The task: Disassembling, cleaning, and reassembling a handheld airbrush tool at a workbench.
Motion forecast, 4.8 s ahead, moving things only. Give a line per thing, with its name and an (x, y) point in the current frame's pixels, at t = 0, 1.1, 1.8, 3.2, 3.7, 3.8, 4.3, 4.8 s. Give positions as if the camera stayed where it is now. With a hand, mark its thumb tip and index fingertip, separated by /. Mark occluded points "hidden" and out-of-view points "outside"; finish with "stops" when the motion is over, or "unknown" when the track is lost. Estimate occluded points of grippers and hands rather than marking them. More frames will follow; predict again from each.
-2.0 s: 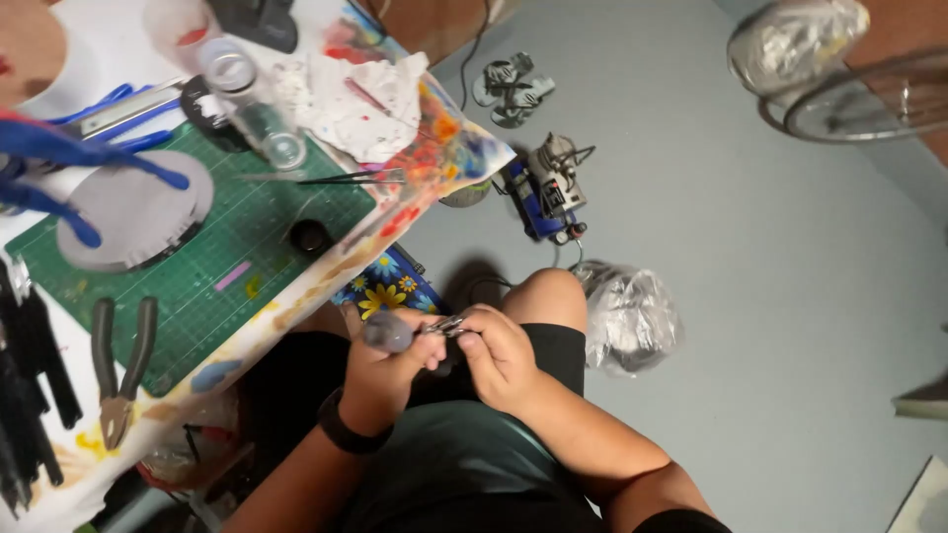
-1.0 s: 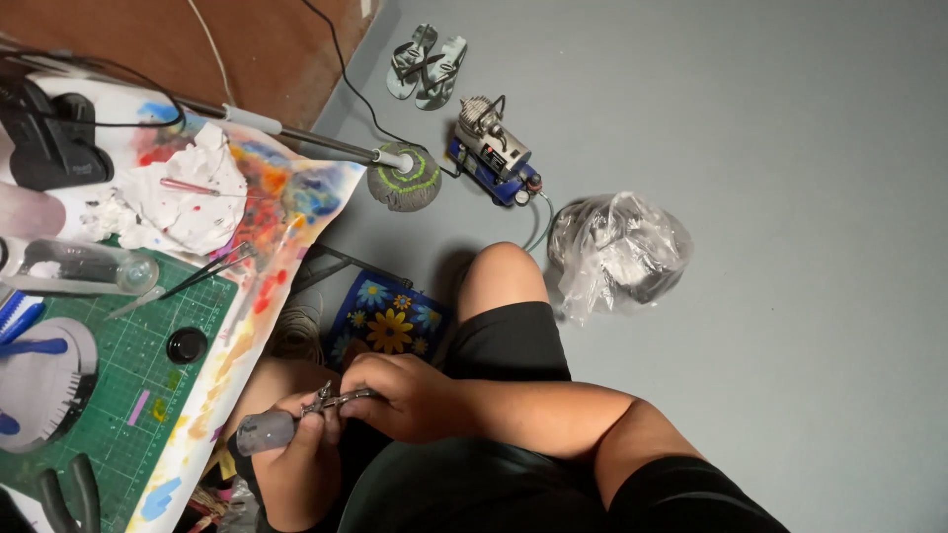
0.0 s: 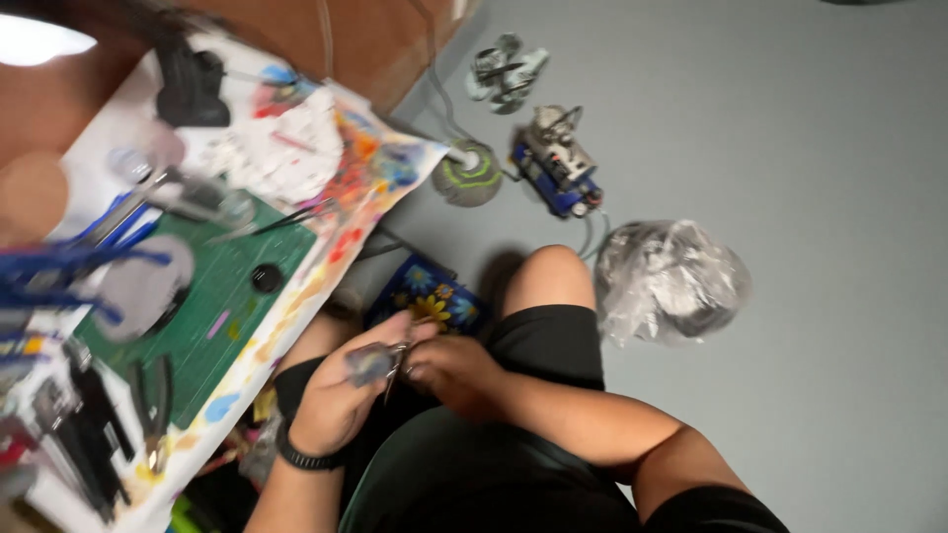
silver airbrush with translucent paint cup: (394, 360) (418, 323) (409, 347) (398, 375) (424, 333) (431, 329) (410, 331) (417, 315)
left hand: (385, 382)/(402, 317) (425, 341)/(421, 324) (403, 345)/(404, 352) (389, 375)/(403, 369) (409, 333)/(403, 337) (419, 330)/(420, 342) (397, 301)/(402, 308) (411, 308)/(412, 323)
right hand: (414, 369)/(406, 371) (439, 319)/(442, 307) (431, 345)/(437, 367) (431, 391)/(422, 412) (453, 336)/(441, 348) (448, 345)/(434, 343) (575, 205)/(582, 191) (575, 194)/(588, 164)

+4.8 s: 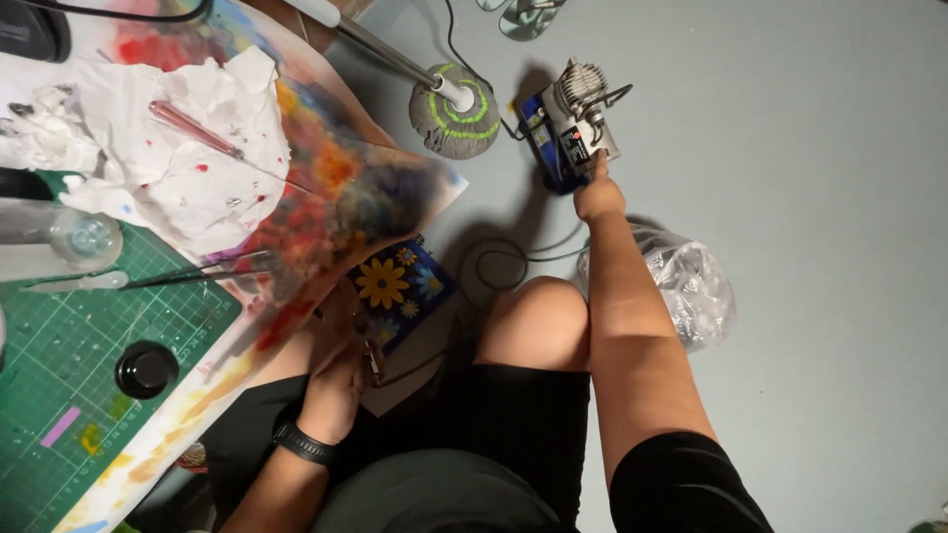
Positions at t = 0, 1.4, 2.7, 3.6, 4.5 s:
silver airbrush with translucent paint cup: (370, 352) outside (379, 353) (417, 349) (400, 371)
left hand: (364, 342)/(363, 363) (223, 499)/(240, 475) (369, 352)/(387, 332) (364, 344)/(379, 330) (285, 337)/(359, 311)
right hand: (581, 189)/(605, 153) (612, 298)/(611, 290) (402, 382)/(385, 344) (432, 355)/(435, 326) (414, 379)/(408, 352)

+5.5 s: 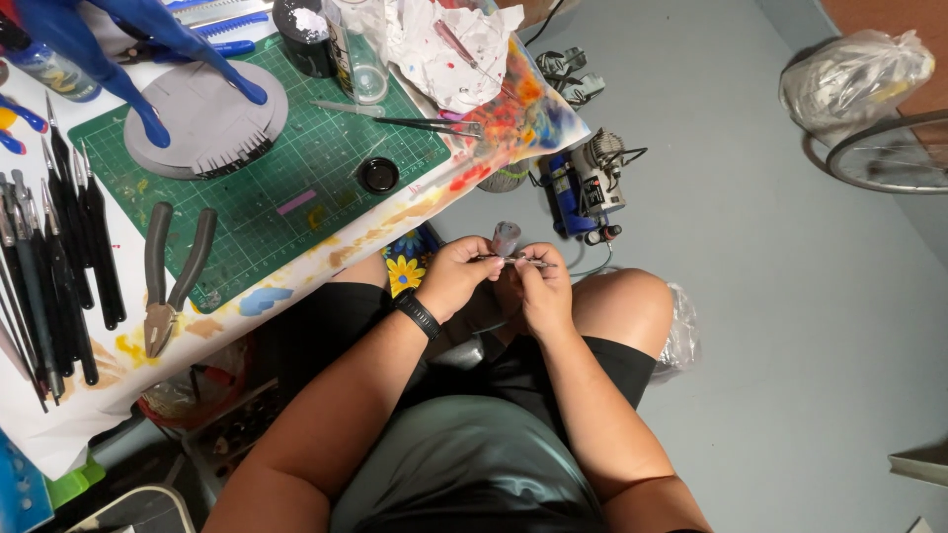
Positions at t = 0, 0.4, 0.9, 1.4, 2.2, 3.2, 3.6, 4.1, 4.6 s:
silver airbrush with translucent paint cup: (508, 259) (508, 260) (508, 264) (501, 267) (491, 271) (496, 273) (487, 276) stops
left hand: (500, 261)/(501, 255) (500, 261)/(502, 257) (511, 272)/(503, 246) (509, 269)/(511, 258) (502, 276)/(498, 258) (447, 220)/(485, 222) (450, 225)/(490, 229) (452, 228)/(490, 224) (435, 221)/(473, 217)
right hand: (519, 260)/(520, 257) (521, 257)/(519, 259) (516, 267)/(519, 264) (506, 269)/(509, 264) (498, 279)/(500, 264) (513, 277)/(510, 261) (507, 277)/(503, 264) stops

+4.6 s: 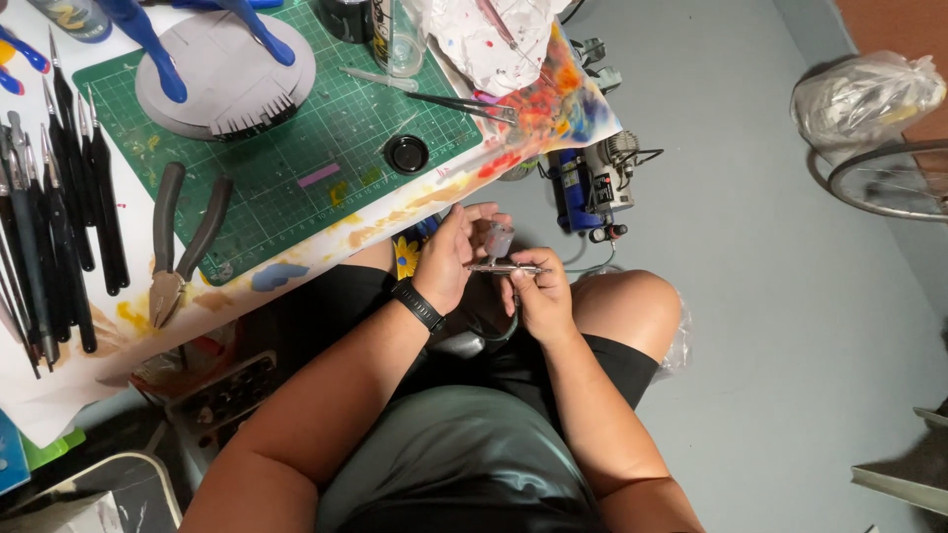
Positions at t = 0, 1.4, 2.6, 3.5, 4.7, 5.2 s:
silver airbrush with translucent paint cup: (502, 266) (507, 248) (505, 249) (506, 250) (505, 255) (499, 249)
left hand: (455, 207)/(494, 207) (513, 252)/(515, 259) (505, 253)/(509, 261) (503, 256)/(506, 264) (502, 252)/(515, 248) (495, 243)/(502, 243)
right hand: (518, 271)/(517, 255) (518, 260)/(523, 262) (512, 262)/(515, 260) (513, 264)/(513, 265) (520, 270)/(516, 264) (505, 279)/(500, 291)

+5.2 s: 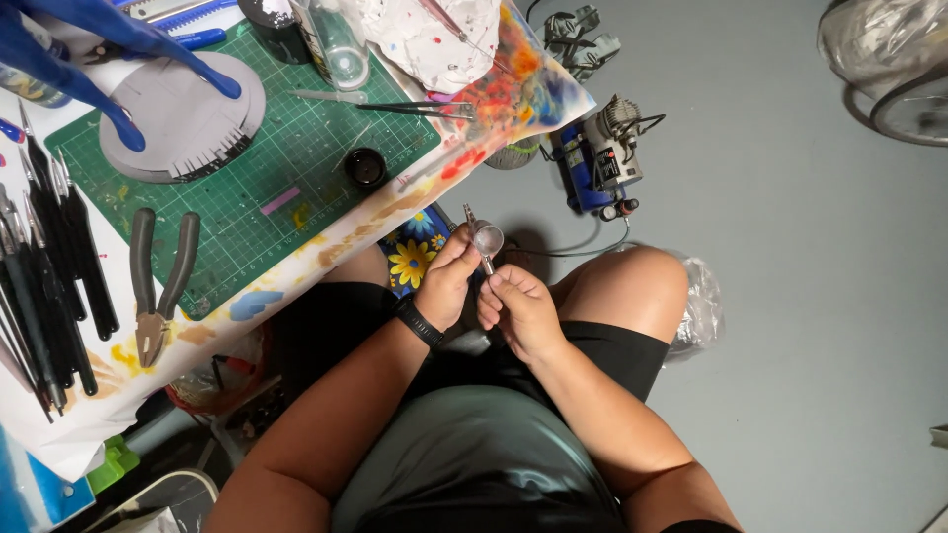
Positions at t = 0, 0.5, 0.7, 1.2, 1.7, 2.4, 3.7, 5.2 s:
right hand: (492, 276)/(487, 289) (497, 273)/(493, 283) (496, 276)/(500, 276) (504, 272)/(501, 277) (507, 271)/(495, 279) (507, 273)/(505, 275) (508, 270)/(511, 272) (512, 268)/(508, 280)

